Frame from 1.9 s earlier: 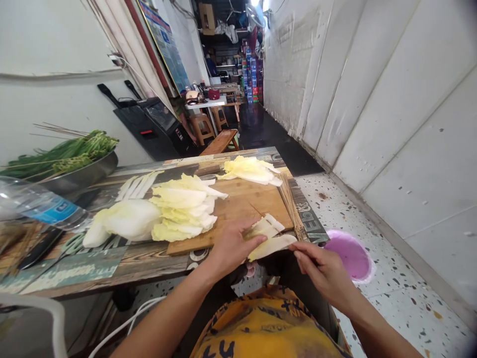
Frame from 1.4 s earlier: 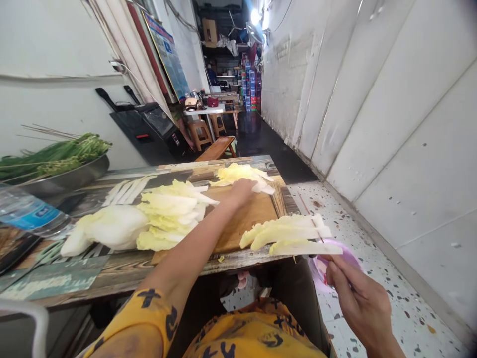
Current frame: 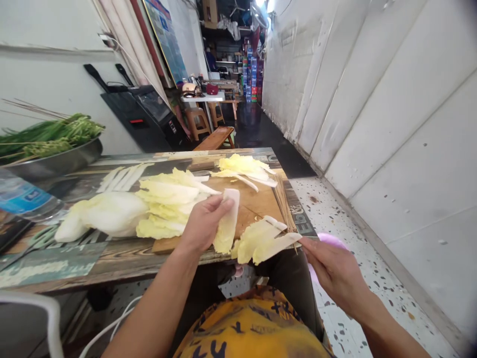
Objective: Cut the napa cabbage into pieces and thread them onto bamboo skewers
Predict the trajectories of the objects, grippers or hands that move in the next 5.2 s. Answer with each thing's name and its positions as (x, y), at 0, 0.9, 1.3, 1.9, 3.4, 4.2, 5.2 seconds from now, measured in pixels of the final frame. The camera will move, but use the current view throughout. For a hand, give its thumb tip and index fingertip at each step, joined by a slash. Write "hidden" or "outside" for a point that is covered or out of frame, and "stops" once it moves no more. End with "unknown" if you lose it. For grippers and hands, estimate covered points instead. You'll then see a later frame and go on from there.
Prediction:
bamboo skewer with cabbage pieces: (268, 240) (267, 244) (268, 246) (270, 253) (268, 232) (281, 257) (277, 254)
napa cabbage leaf piece: (227, 221) (225, 230) (226, 232) (228, 243) (241, 227) (218, 243) (221, 243)
left hand: (236, 201)/(238, 198) (236, 209)/(238, 209) (239, 213)/(240, 213) (242, 221)/(243, 223) (239, 226)/(246, 215) (224, 222)/(228, 225) (231, 222)/(234, 226)
right hand: (307, 251)/(291, 239) (310, 254)/(292, 242) (312, 255)/(295, 243) (312, 252)/(292, 241) (312, 258)/(299, 244) (325, 270)/(312, 252) (320, 266)/(303, 249)

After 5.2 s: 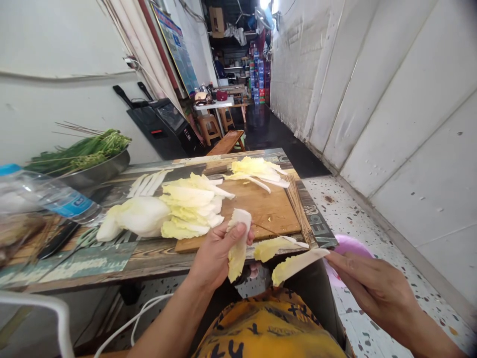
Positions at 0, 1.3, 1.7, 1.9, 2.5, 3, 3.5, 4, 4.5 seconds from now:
bamboo skewer with cabbage pieces: (294, 256) (296, 262) (293, 263) (291, 259) (280, 240) (288, 271) (315, 211) (321, 214) (288, 238)
napa cabbage leaf piece: (238, 244) (247, 230) (259, 236) (267, 243) (256, 240) (264, 267) (305, 192) (311, 198) (271, 223)
napa cabbage leaf piece: (250, 180) (250, 180) (250, 180) (250, 180) (250, 180) (250, 180) (250, 180) (245, 176) (240, 228)
left hand: (247, 223)/(250, 227) (252, 232)/(255, 242) (263, 235)/(266, 247) (268, 239)/(272, 246) (255, 232)/(261, 215) (267, 262)/(280, 257) (255, 208)/(258, 200) (266, 181)/(268, 185) (254, 208)/(255, 209)
right hand: (340, 269)/(321, 251) (349, 275)/(328, 259) (341, 273)/(319, 256) (333, 266)/(312, 254) (330, 274)/(307, 258) (335, 275)/(317, 261) (350, 249)/(342, 237) (355, 250)/(345, 245) (329, 259)/(314, 252)

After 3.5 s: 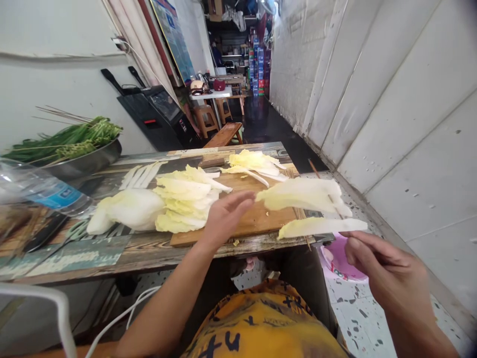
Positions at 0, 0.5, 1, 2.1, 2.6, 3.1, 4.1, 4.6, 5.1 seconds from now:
bamboo skewer with cabbage pieces: (315, 207) (320, 210) (287, 233) (282, 237) (282, 236) (290, 239) (290, 243) stops
napa cabbage leaf piece: (306, 187) (311, 194) (269, 218) (264, 224) (262, 223) (270, 226) (267, 230) hidden hidden
napa cabbage leaf piece: (248, 173) (244, 170) (238, 223) (227, 230) (228, 223) (241, 217) (235, 230) (234, 245) (240, 249)
left hand: (253, 202)/(256, 194) (265, 175)/(267, 179) (253, 202)/(253, 204) (246, 207)/(250, 205) (244, 198)/(247, 193) (253, 199)/(254, 195) (253, 213)/(256, 209) (258, 223)/(261, 218) (265, 227)/(267, 221)
right hand: (349, 245)/(341, 234) (353, 246)/(343, 241) (327, 255)/(313, 247) (324, 258)/(311, 254) (323, 257)/(313, 255) (334, 259)/(320, 256) (334, 267)/(321, 263) (335, 268)/(327, 272) (330, 262)/(321, 266)

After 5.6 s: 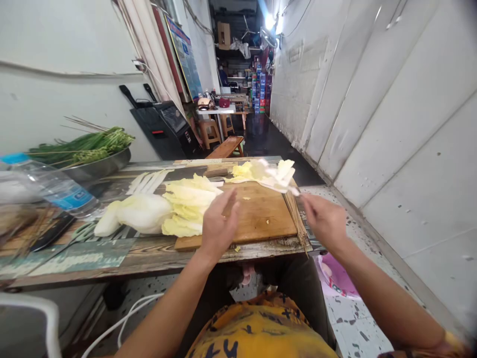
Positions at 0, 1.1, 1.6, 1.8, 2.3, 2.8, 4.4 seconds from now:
bamboo skewer with cabbage pieces: (276, 176) (259, 207) (258, 205) (257, 205) (256, 205) (256, 203) (144, 178)
napa cabbage leaf piece: (262, 170) (250, 198) (248, 196) (247, 196) (248, 196) (247, 194) hidden
left hand: (237, 203)/(236, 188) (259, 228)/(250, 209) (258, 228)/(248, 211) (259, 227)/(248, 210) (252, 222)/(245, 206) (252, 222)/(246, 206) (205, 248)/(211, 248)
right hand: (302, 203)/(296, 198) (284, 242)/(274, 232) (281, 241)/(271, 229) (275, 238)/(268, 227) (274, 237)/(268, 228) (278, 233)/(268, 228) (166, 171)/(167, 168)

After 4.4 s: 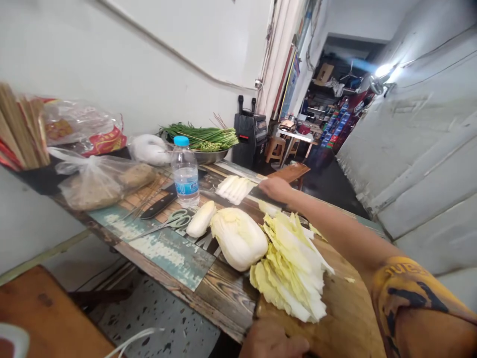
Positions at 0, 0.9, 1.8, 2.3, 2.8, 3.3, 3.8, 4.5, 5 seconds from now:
bamboo skewer: hidden hidden hidden hidden (419, 280) outside outside outside outside
napa cabbage leaf piece: hidden hidden (430, 312) (377, 319) (374, 316) outside outside outside outside
left hand: (295, 350)/(301, 354) (382, 309)/(381, 305) (421, 316)/(411, 311) outside/(407, 353) outside/(403, 348) outside outside outside outside
right hand: (260, 191)/(261, 187) (432, 338)/(432, 350) (416, 334)/(413, 326) (410, 318)/(411, 311) (419, 286)/(418, 280) outside outside outside outside

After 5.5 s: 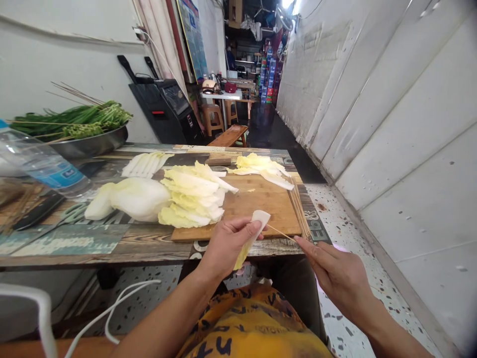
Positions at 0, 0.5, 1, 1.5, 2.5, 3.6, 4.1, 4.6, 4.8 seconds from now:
bamboo skewer: (281, 233) (283, 234) (283, 237) (265, 230) (328, 231) (282, 245) (285, 250) (284, 252) (292, 289)
napa cabbage leaf piece: (251, 238) (254, 241) (254, 247) (267, 256) (319, 240) (286, 260) (289, 273) (285, 267) (311, 295)
napa cabbage leaf piece: (278, 180) (278, 180) (278, 180) (278, 180) (282, 180) (250, 253) (252, 262) (257, 246) (269, 304)
left hand: (262, 222)/(264, 226) (266, 227)/(267, 233) (266, 232)/(266, 236) (284, 241)/(283, 247) (287, 186)/(288, 189) (260, 234)/(261, 236) (266, 245)/(265, 247) (272, 252)/(271, 248) (275, 292)/(282, 291)
right hand: (311, 253)/(295, 240) (312, 253)/(296, 240) (308, 250)/(291, 241) (290, 242)/(281, 249) (344, 253)/(331, 249) (310, 263)/(292, 254) (310, 265)/(294, 264) (313, 267)/(293, 258) (326, 292)/(306, 280)

